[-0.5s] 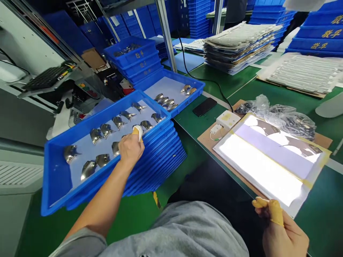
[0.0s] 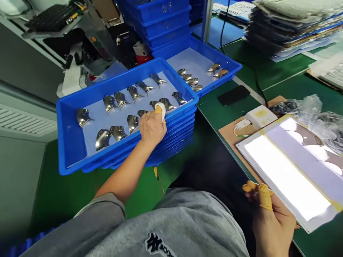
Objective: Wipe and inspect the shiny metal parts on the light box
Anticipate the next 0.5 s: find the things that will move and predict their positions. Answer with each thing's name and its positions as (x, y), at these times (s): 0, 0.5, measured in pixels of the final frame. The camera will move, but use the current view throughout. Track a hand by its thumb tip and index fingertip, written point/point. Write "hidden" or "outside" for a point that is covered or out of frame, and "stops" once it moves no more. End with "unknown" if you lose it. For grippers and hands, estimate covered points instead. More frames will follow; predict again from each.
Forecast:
blue tray of curved metal parts: (128, 111) (127, 103)
white wiping cloth: (160, 110) (165, 104)
right hand: (258, 187)/(250, 188) (228, 155)/(225, 159)

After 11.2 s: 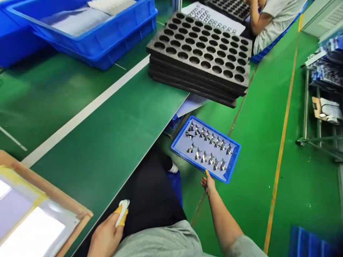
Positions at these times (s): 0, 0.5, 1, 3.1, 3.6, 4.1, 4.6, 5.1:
white wiping cloth: (123, 211) (127, 208) (122, 221) (57, 243) (71, 203) outside outside outside
blue tray of pointed metal parts: hidden (210, 150) (214, 150) (109, 185) (126, 125) (105, 135) (68, 151) (68, 151)
shiny pointed metal part: hidden (189, 136) (192, 136) (160, 194) (164, 138) (158, 142) (151, 147) (146, 143)
shiny pointed metal part: hidden (191, 149) (196, 149) (152, 166) (151, 116) (142, 120) (126, 127) (126, 127)
shiny pointed metal part: hidden (198, 155) (204, 155) (140, 129) (138, 100) (127, 105) (111, 112) (111, 112)
shiny pointed metal part: hidden (204, 158) (210, 157) (128, 108) (127, 93) (117, 96) (101, 101) (101, 101)
left hand: (118, 226)/(122, 223) (120, 220)/(128, 217) (118, 236)/(123, 236) (65, 242)/(78, 238) (85, 214)/(80, 207) outside outside outside

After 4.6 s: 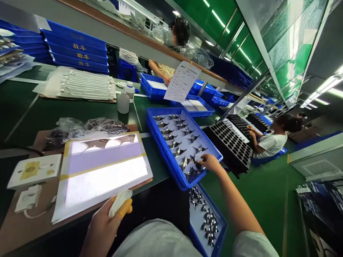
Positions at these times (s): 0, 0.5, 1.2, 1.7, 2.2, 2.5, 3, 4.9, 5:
white wiping cloth: (120, 202) (137, 180) (131, 179) (97, 168) (113, 188) (99, 202) (92, 190) (103, 196) (102, 195)
shiny pointed metal part: (197, 165) (201, 165) (163, 171) (112, 178) (210, 162) stops
shiny pointed metal part: (201, 148) (201, 148) (201, 148) (180, 156) (147, 169) (116, 181) (109, 184) (207, 152) (207, 153)
left hand: (129, 206)/(129, 204) (146, 181)/(141, 176) (127, 178)/(132, 176) (101, 172)/(104, 169) (123, 183)/(121, 188) (114, 198)/(112, 198) (79, 210)/(94, 194) (107, 195)/(103, 186) (107, 195)/(103, 186)
right hand: (201, 163)/(200, 159) (209, 161)/(207, 161) (182, 161)/(179, 161) unknown

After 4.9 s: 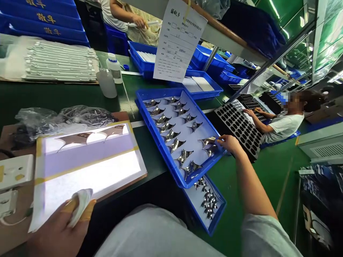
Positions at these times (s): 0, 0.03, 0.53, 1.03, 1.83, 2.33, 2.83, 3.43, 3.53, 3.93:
white wiping cloth: (80, 205) (80, 204) (40, 237) (56, 211) (59, 187) (68, 186) (73, 174) (18, 214) (21, 225) (29, 228)
shiny pointed metal part: (195, 126) (195, 126) (187, 120) (180, 124) (70, 178) (86, 181) (87, 170) (91, 174) stops
shiny pointed metal part: (189, 118) (189, 118) (189, 118) (189, 118) (130, 160) (128, 166) (113, 181) (111, 183) stops
left hand: (86, 204)/(80, 193) (86, 204)/(80, 193) (47, 234)/(40, 212) (68, 207)/(70, 197) (49, 201)/(61, 194) (67, 202)/(72, 185) (69, 190)/(73, 179) (34, 212)/(36, 206) (32, 220)/(36, 213) (37, 228)/(40, 221)
right hand: (215, 138)/(217, 139) (216, 138)/(217, 137) (191, 126)/(188, 121) (182, 133)/(177, 128) (113, 180)/(109, 179) (117, 177)/(121, 175) (102, 188)/(109, 176) (96, 186)/(109, 175) (94, 186)/(108, 175) (94, 179)/(102, 178)

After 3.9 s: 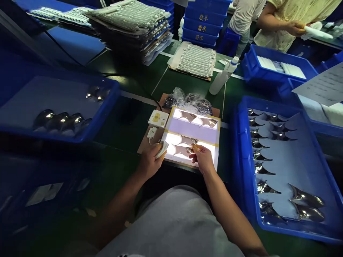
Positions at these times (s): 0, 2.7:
shiny pointed metal part: (184, 151) (286, 157)
right hand: (191, 146)/(192, 148) (316, 160)/(314, 158)

